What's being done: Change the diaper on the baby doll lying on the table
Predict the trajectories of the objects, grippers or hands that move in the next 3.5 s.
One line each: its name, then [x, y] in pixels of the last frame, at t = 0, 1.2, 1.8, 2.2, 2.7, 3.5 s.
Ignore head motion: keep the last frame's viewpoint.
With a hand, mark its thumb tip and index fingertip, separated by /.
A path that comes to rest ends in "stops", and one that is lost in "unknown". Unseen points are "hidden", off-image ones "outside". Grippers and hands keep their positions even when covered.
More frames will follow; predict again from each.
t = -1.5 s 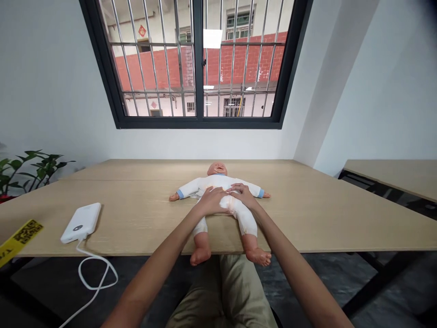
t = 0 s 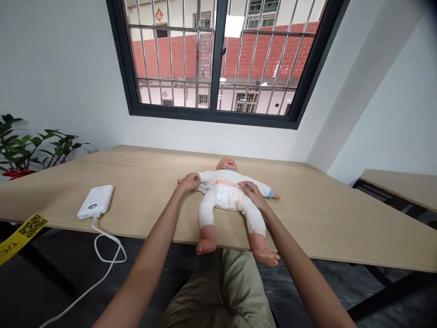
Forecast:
left hand: [198, 183]/[201, 183] [201, 196]/[208, 191] [205, 180]/[204, 181] [206, 180]/[205, 180] [207, 179]/[209, 174] [218, 183]/[214, 176]
right hand: [241, 185]/[238, 186] [241, 185]/[238, 186] [241, 185]/[238, 186] [241, 186]/[238, 186] [210, 185]/[208, 182] [213, 182]/[224, 185]

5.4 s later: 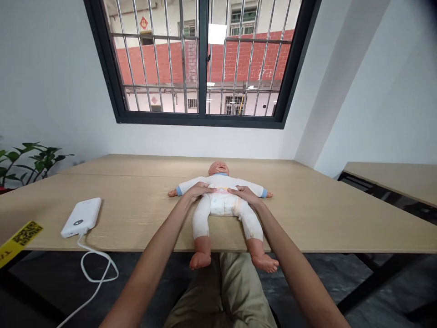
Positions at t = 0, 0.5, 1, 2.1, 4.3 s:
right hand: [230, 191]/[237, 196] [230, 188]/[238, 194] [230, 193]/[235, 195] [231, 190]/[236, 195] [235, 181]/[232, 174]

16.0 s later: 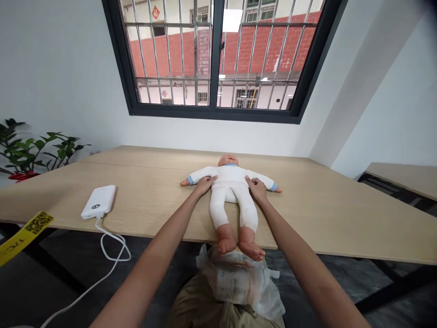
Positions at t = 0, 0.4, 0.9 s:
left hand: [218, 177]/[215, 181] [215, 188]/[216, 179] [219, 186]/[214, 186]
right hand: [247, 176]/[248, 181] [246, 187]/[244, 180] [244, 186]/[247, 187]

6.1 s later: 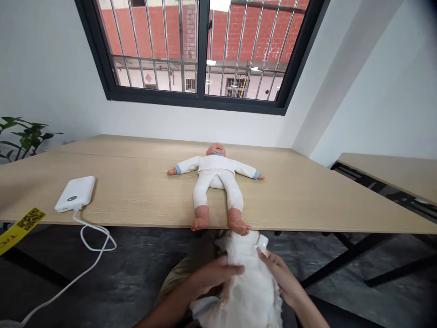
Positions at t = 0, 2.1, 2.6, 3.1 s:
baby doll in white clothes: [216, 168] [220, 163] [225, 158] [224, 160]
white disposable diaper: [247, 287] [246, 239] [228, 218] [217, 205]
right hand: [257, 249]/[252, 257] [246, 190]/[245, 199] unknown

